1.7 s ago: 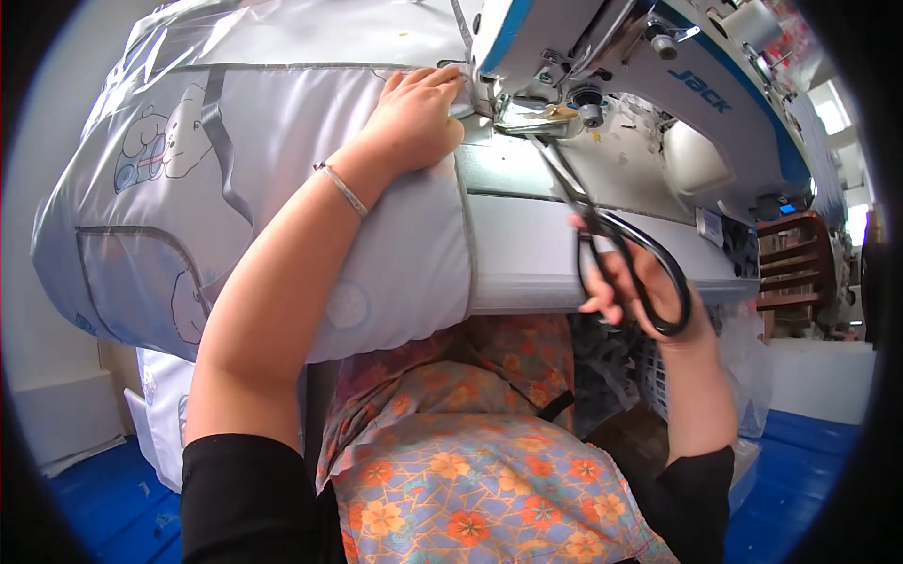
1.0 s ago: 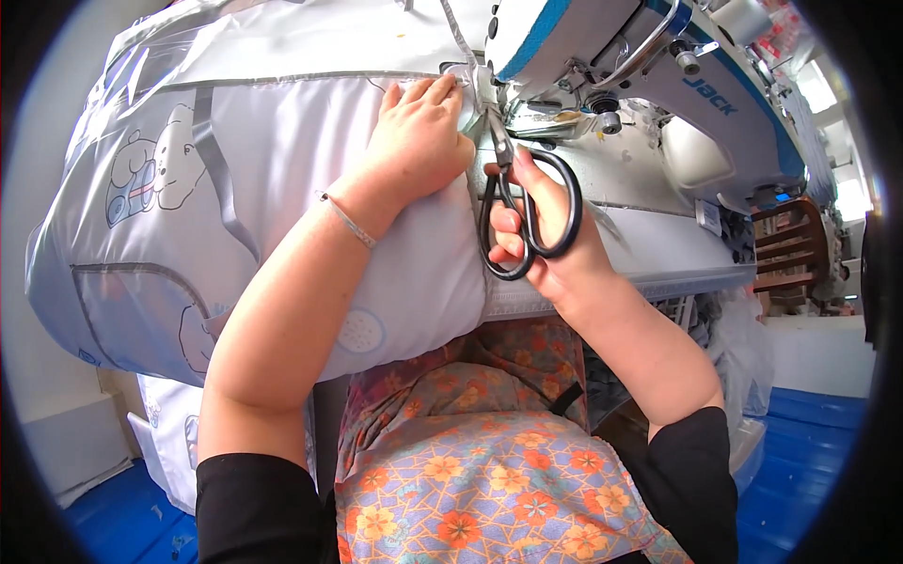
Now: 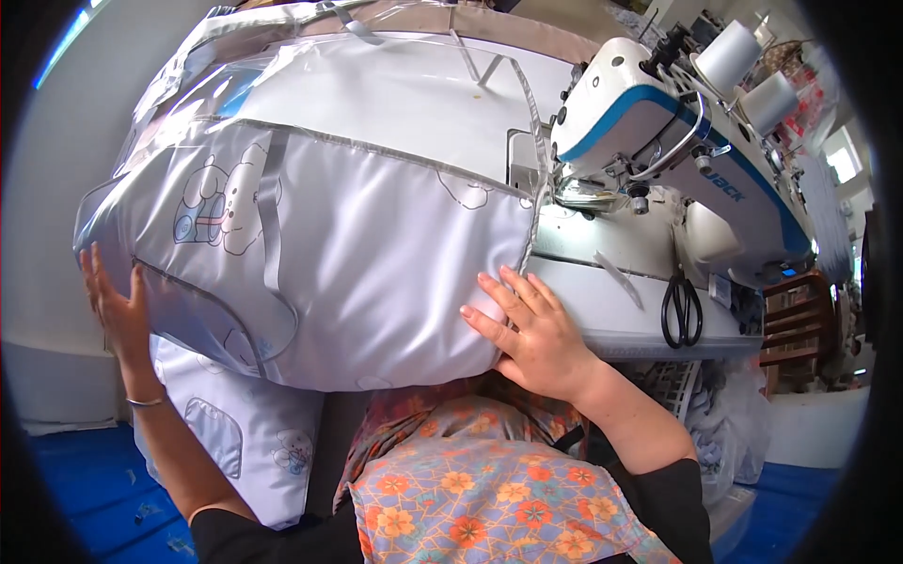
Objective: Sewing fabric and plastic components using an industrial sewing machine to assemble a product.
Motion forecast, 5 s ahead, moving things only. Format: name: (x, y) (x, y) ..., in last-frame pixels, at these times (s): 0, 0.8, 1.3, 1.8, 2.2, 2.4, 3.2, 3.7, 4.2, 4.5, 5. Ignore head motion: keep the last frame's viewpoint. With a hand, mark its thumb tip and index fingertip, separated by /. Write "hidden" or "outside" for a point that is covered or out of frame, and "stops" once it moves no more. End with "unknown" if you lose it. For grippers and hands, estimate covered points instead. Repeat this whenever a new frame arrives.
grey-trimmed fabric and plastic cover: (325, 226) (323, 220) (363, 163) (320, 3) hidden hidden hidden hidden hidden hidden hidden
cartoon-print fabric panel with pocket: (216, 437) (216, 437) (216, 437) (216, 437) (216, 437) (216, 437) (219, 397) (130, 400) (310, 193) (261, 267) (350, 226)
left hand: (137, 264)/(102, 240) (106, 248)/(101, 238) outside outside (256, 398)/(253, 392) (322, 381)/(318, 374) (307, 378)/(308, 373) (132, 402)/(126, 393) (617, 74)/(620, 45) (510, 180)/(499, 144) (426, 119)/(437, 102)
right hand: (504, 349)/(464, 312) (516, 353)/(488, 344) (480, 354)/(458, 338) (509, 49)/(518, 39) (431, 283)/(390, 243) (461, 293)/(387, 262) (501, 299)/(418, 265) (441, 300)/(372, 252) (462, 263)/(446, 252) (601, 240)/(579, 227) (607, 545)/(629, 533)

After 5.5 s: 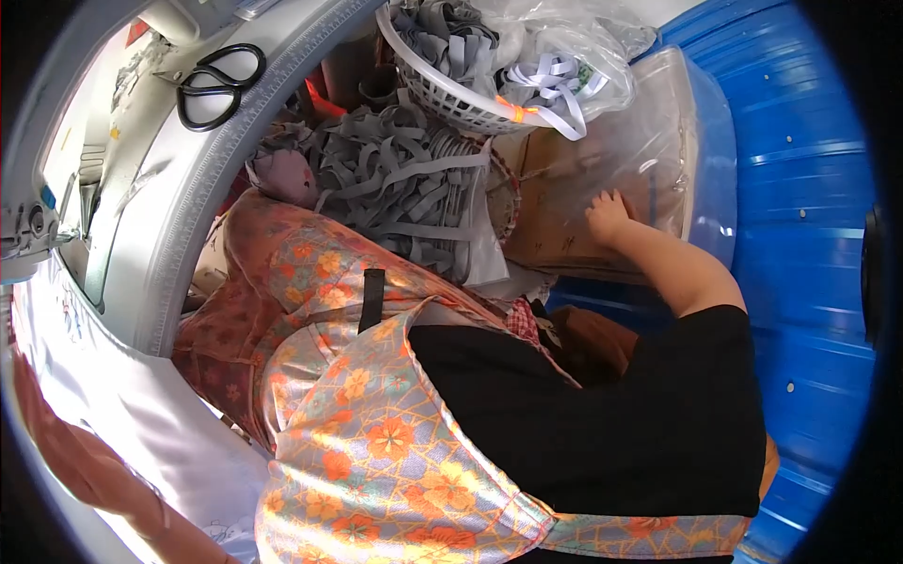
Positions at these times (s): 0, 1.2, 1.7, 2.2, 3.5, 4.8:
cartoon-print fabric panel with pocket: (106, 388) (114, 459) stops
clear plastic sheet: (642, 162) (669, 167) (720, 122) hidden (107, 410) (93, 357)
left hand: (56, 419)/(33, 362) (101, 275)/(81, 263) (148, 365)/(114, 353) (202, 483)/(172, 489) (68, 282)/(63, 255) (39, 243)/(38, 253)
right hand: (593, 220)/(594, 216) (755, 140)/(757, 144) unknown

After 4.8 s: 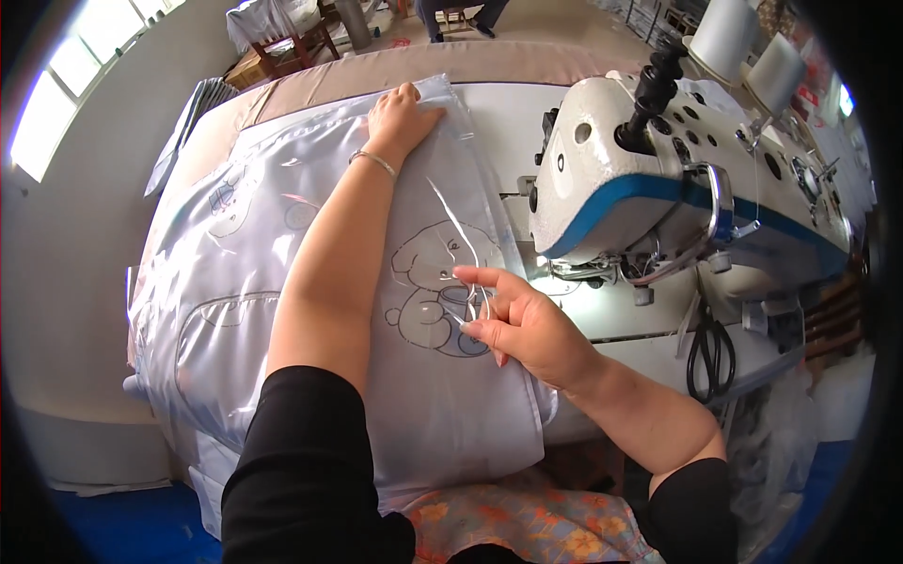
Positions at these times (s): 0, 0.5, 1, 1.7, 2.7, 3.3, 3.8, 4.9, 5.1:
cartoon-print fabric panel with pocket: (261, 317) (245, 419) (281, 463) (285, 465) (332, 485) (340, 471) (343, 426) (327, 367) (339, 364)
clear plastic sheet: (395, 289) (371, 384) (425, 434) (420, 445) (458, 442) (435, 467) (426, 470) (416, 433) (386, 353)
left hand: (432, 104)/(416, 103) (415, 221)/(412, 220) (501, 267)/(493, 264) (507, 282)/(516, 270) (527, 272)/(533, 251) (544, 329)/(542, 294) (542, 340)/(549, 298) (542, 333)/(551, 292) (546, 366)/(562, 323)
right hand: (471, 323)/(456, 278) (429, 354)/(429, 293) (535, 397)/(521, 386) (525, 420)/(508, 406) (581, 392)/(562, 379) (549, 504)/(535, 491) (538, 457)/(532, 441) (559, 433)/(549, 408) (561, 444)/(548, 421)

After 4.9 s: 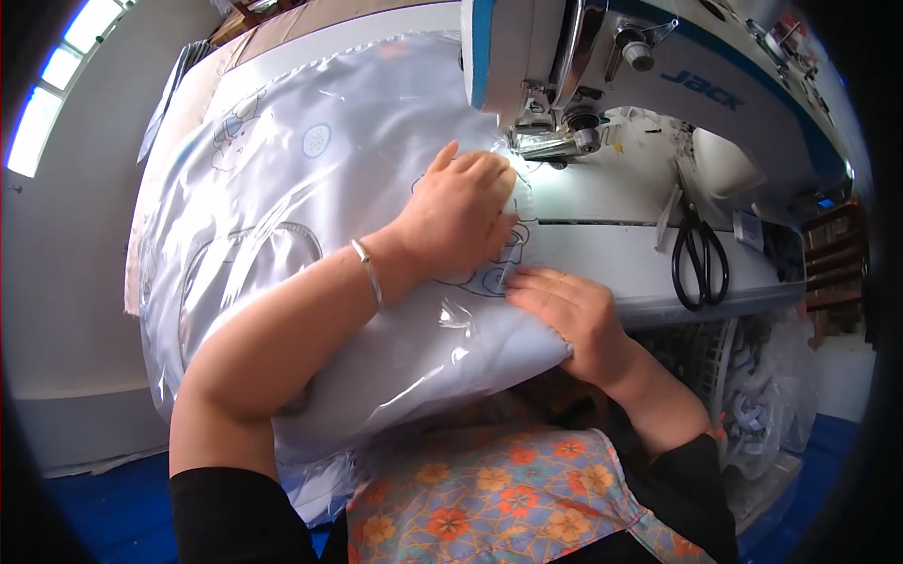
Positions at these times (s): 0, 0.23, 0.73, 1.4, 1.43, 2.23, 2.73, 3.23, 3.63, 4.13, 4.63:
cartoon-print fabric panel with pocket: (282, 247) (294, 243) (289, 239) (289, 239) (289, 239) (289, 239) (289, 239) (289, 239) (289, 239) (288, 258) (301, 232)
clear plastic sheet: (381, 331) (350, 245) (293, 263) (293, 263) (293, 263) (293, 263) (365, 219) (374, 324) (387, 337) (399, 360) (392, 340)
grey fabric strap: hidden hidden hidden hidden hidden (785, 355) hidden hidden hidden (392, 237) (401, 192)
left hand: (506, 218)/(514, 176) (512, 254)/(527, 208) (491, 295)/(489, 221) (447, 240)/(471, 213) (447, 240)/(471, 213) (463, 237)/(479, 223) (507, 194)/(516, 192) (491, 187)/(504, 182) (507, 199)/(515, 175) (517, 228)/(516, 185) (509, 223)/(515, 193)
right hand: (530, 329)/(515, 297) (534, 344)/(516, 314) (656, 284)/(671, 255) (738, 358)/(737, 359) (740, 357)/(739, 358) (789, 351)/(793, 339) (429, 303)/(413, 295) (470, 270)/(474, 212) (431, 271)/(430, 223) (532, 342)/(511, 315) (537, 273)/(514, 256)

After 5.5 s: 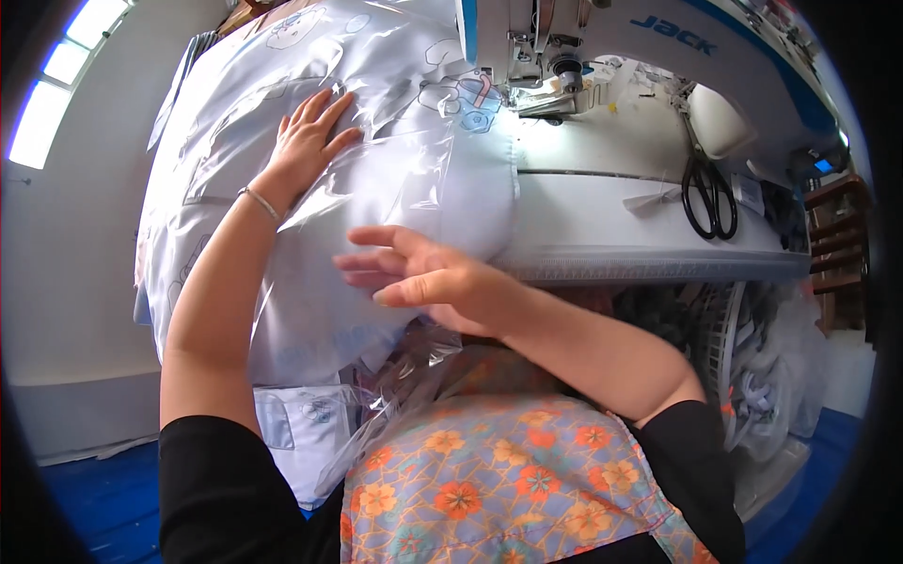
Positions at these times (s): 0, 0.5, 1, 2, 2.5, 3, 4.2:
cartoon-print fabric panel with pocket: (317, 197) (316, 201) (299, 185) (329, 221) (335, 192) (349, 145) (320, 178)
clear plastic sheet: (367, 211) (376, 262) (392, 311) (386, 263) (409, 314) (400, 303) (427, 283)
left hand: (355, 134)/(345, 96) (348, 132)/(344, 96) (496, 184)/(493, 146) (509, 310)/(511, 223) (508, 250)/(515, 176) (538, 240)/(510, 171) (350, 289)/(381, 257)
right hand: (395, 281)/(355, 228) (441, 288)/(439, 313) (466, 267)/(451, 226) (461, 363)/(447, 340) (471, 326)/(456, 308) (475, 325)/(462, 304) (503, 251)/(500, 251)

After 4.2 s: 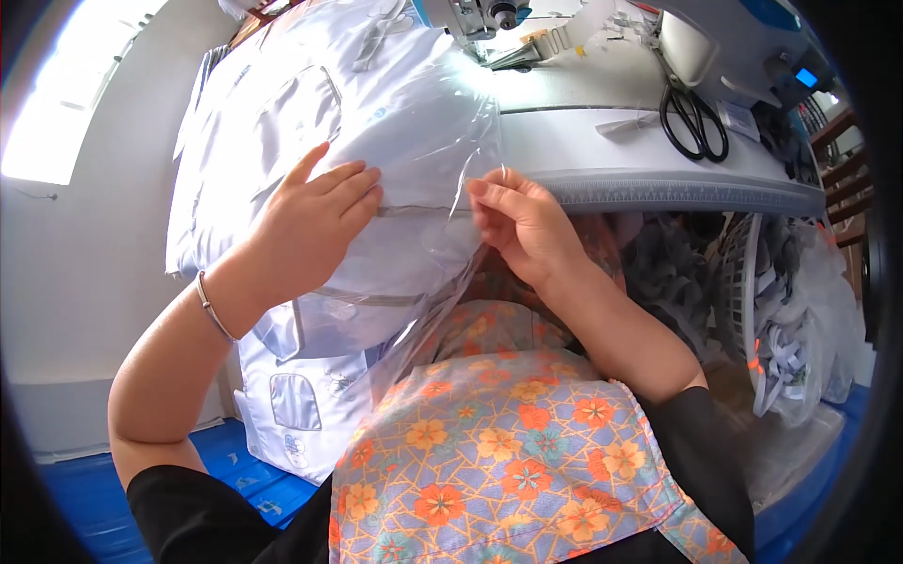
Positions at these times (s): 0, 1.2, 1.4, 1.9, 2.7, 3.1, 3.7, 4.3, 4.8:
cartoon-print fabric panel with pocket: (317, 134) (348, 160) (349, 147) (336, 118) (339, 110) (346, 100) (342, 87) (333, 128) (333, 131)
clear plastic sheet: (409, 211) (425, 271) (424, 246) (422, 209) (424, 207) (421, 191) (416, 177) (403, 212) (399, 201)
left hand: (345, 225)/(371, 196) (498, 190)/(496, 133) (500, 163)/(492, 115) (504, 143)/(493, 105) (487, 132)/(496, 86) (481, 134)/(493, 86) (464, 127)/(491, 89) (486, 126)/(485, 103) (480, 140)/(486, 96)
right hand: (482, 184)/(481, 185) (483, 268)/(464, 255) (488, 270)/(469, 250) (475, 289)/(466, 284) (465, 260)/(453, 246) (495, 242)/(496, 201) (507, 201)/(504, 162) (460, 219)/(445, 214) (552, 173)/(547, 171)

